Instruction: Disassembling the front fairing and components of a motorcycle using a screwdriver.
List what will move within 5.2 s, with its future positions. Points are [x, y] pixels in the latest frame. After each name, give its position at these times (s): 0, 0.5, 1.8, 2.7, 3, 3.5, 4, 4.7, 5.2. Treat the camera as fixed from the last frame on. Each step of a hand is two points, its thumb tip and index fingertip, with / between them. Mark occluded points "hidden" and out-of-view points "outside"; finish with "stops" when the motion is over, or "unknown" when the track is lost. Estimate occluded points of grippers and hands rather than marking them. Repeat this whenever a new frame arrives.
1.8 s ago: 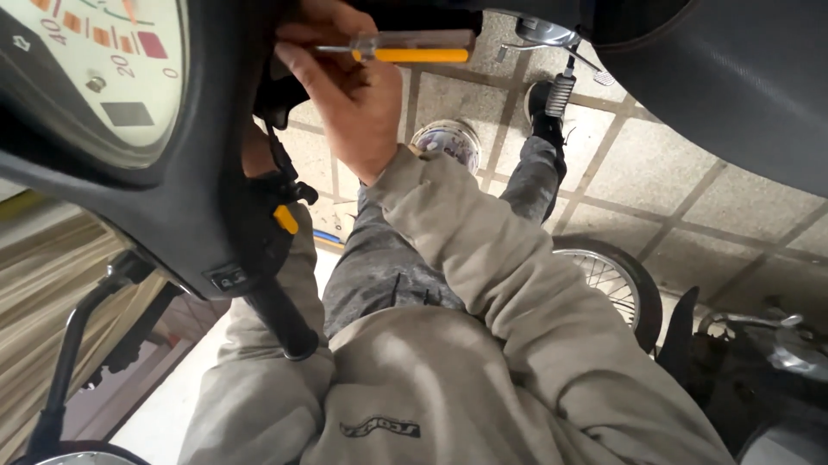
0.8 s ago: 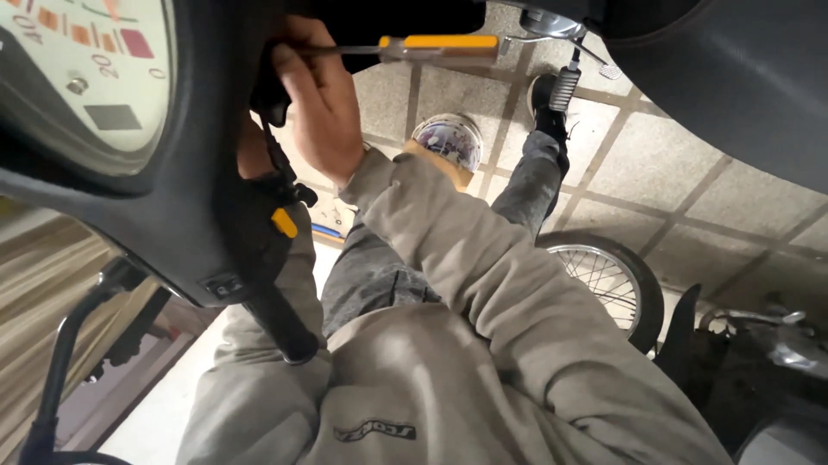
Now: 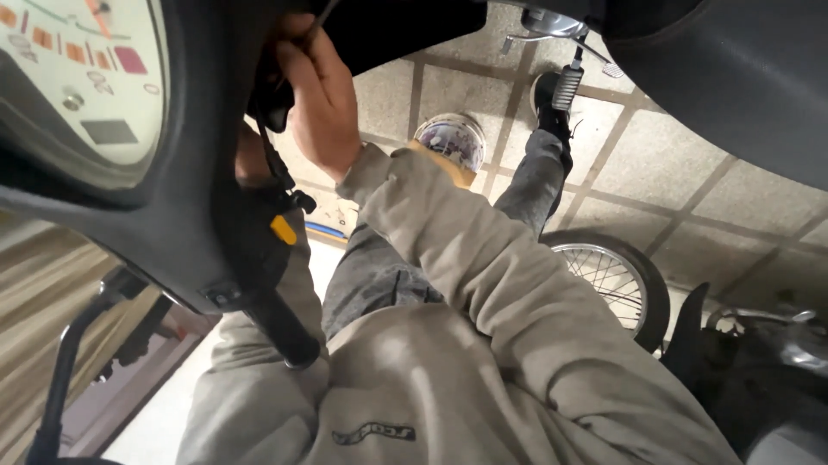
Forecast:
yellow-handled screwdriver: [325, 15] [306, 11] [280, 11] [276, 10] [301, 5] [282, 3] [273, 1] [280, 4] [292, 8]
left hand: [237, 96]/[207, 77] [242, 90]/[213, 73] [228, 89]/[216, 77] [215, 90]/[219, 65] [231, 80]/[215, 65] [199, 87]/[209, 56] [204, 86]/[219, 57] [204, 91]/[218, 62] [200, 91]/[223, 66]
right hand: [289, 50]/[270, 38] [279, 57]/[260, 42] [264, 26]/[245, 53] [257, 31]/[246, 50] [267, 26]/[247, 53] [257, 26]/[241, 52] [246, 31]/[240, 47] [257, 28]/[238, 42] [266, 19]/[248, 48]

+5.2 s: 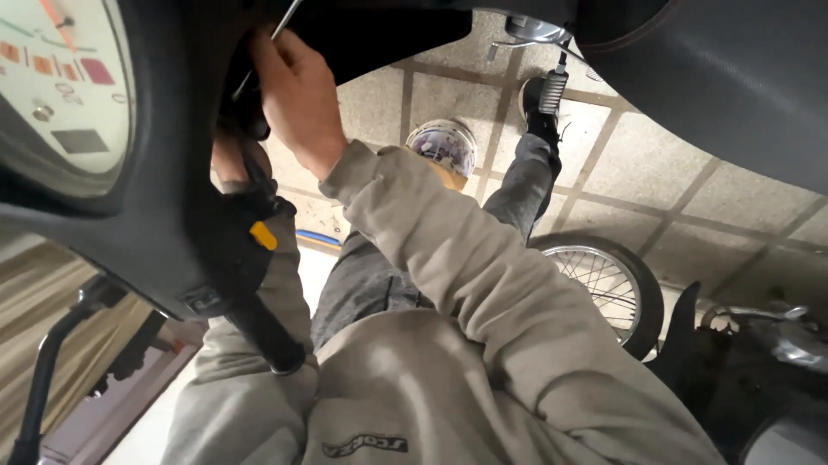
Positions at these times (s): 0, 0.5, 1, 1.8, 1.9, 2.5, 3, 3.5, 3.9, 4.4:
yellow-handled screwdriver: [285, 21] [305, 31] [312, 29] [390, 63] [395, 74] [429, 133] [303, 215] [253, 203] [300, 165] [403, 153]
left hand: [197, 104]/[219, 79] [211, 104]/[215, 80] [222, 101]/[219, 79] unknown
right hand: [260, 33]/[243, 61] [271, 38]/[250, 50] [280, 41]/[263, 62] [350, 105]/[339, 126] [353, 112]/[342, 134] [382, 181]/[375, 185] [286, 260]/[289, 263] [278, 240]/[293, 249] [314, 204]/[332, 211] [403, 182]/[414, 195]

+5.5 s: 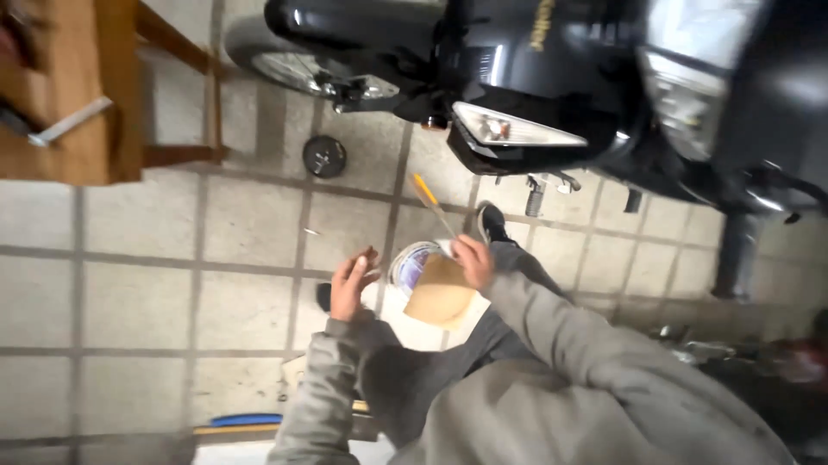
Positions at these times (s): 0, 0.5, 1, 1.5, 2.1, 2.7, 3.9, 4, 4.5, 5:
yellow-handled screwdriver: [437, 208] [218, 316] outside hidden hidden hidden hidden hidden outside outside
left hand: [360, 261]/[367, 251] [170, 432]/[163, 358] outside unknown
right hand: [454, 254]/[456, 247] [295, 371]/[297, 366] outside unknown

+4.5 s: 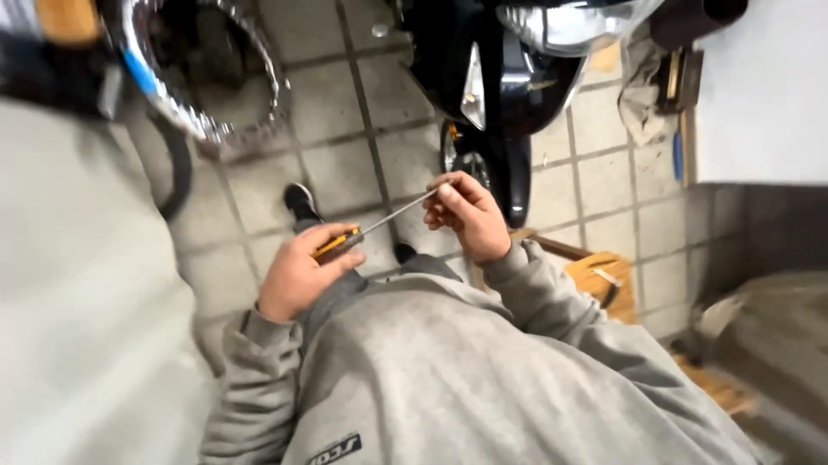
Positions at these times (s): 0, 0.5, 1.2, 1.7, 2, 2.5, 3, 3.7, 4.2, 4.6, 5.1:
yellow-handled screwdriver: [365, 230] [259, 38] outside outside outside outside outside outside outside stops
left hand: [358, 253]/[351, 226] [228, 39]/[230, 31] outside outside outside outside outside outside stops
right hand: [449, 182]/[436, 181] [381, 94]/[372, 96] outside [452, 9]/[448, 26] [464, 8]/[464, 27] [464, 72]/[448, 62] [438, 67]/[443, 99] [489, 54]/[511, 70] [487, 55]/[510, 74] [486, 52]/[506, 79] [489, 44]/[507, 70]

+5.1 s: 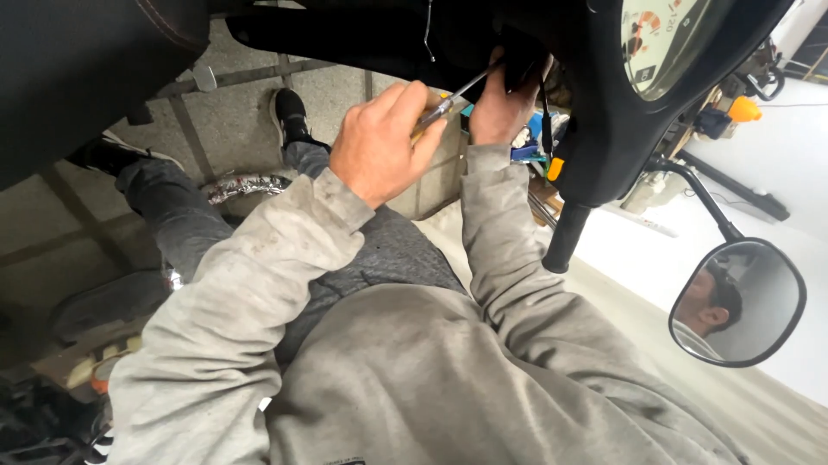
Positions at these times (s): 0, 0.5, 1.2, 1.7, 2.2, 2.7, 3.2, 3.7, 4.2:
yellow-handled screwdriver: [446, 103] [454, 79] [470, 71] [468, 72] [470, 78] [474, 78] [476, 81] [463, 90] [465, 90]
left hand: [442, 121]/[426, 106] [453, 95]/[432, 86] [457, 87]/[455, 45] [471, 80]/[453, 42] [478, 91]/[453, 38] [468, 85]/[463, 28] [471, 89]/[465, 37] [490, 89]/[481, 68] [498, 77]/[499, 59]
right hand: [502, 59]/[548, 48] [499, 58]/[542, 50] [499, 54]/[527, 39] [496, 55]/[515, 49] [496, 56]/[524, 42] [498, 53]/[530, 39] [497, 54]/[531, 38] [496, 57]/[527, 38] [492, 63]/[528, 44]

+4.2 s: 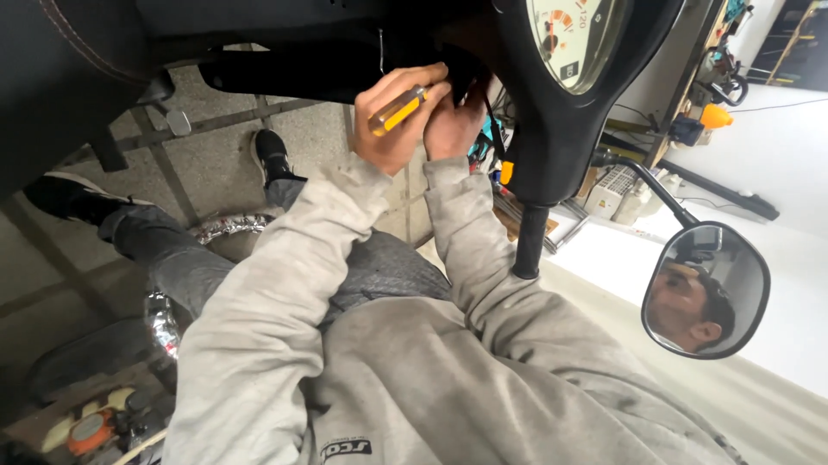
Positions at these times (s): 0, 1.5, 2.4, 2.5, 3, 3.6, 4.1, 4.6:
yellow-handled screwdriver: [411, 102] [402, 86] [396, 92] [391, 89] [400, 87] [402, 102] [392, 84] [403, 85]
left hand: [441, 87]/[440, 70] [441, 75]/[443, 53] [443, 75]/[444, 62] [446, 73]/[445, 63] [444, 75]/[445, 63] [442, 82]/[449, 60] [445, 71]/[442, 55] [446, 73]/[443, 61]

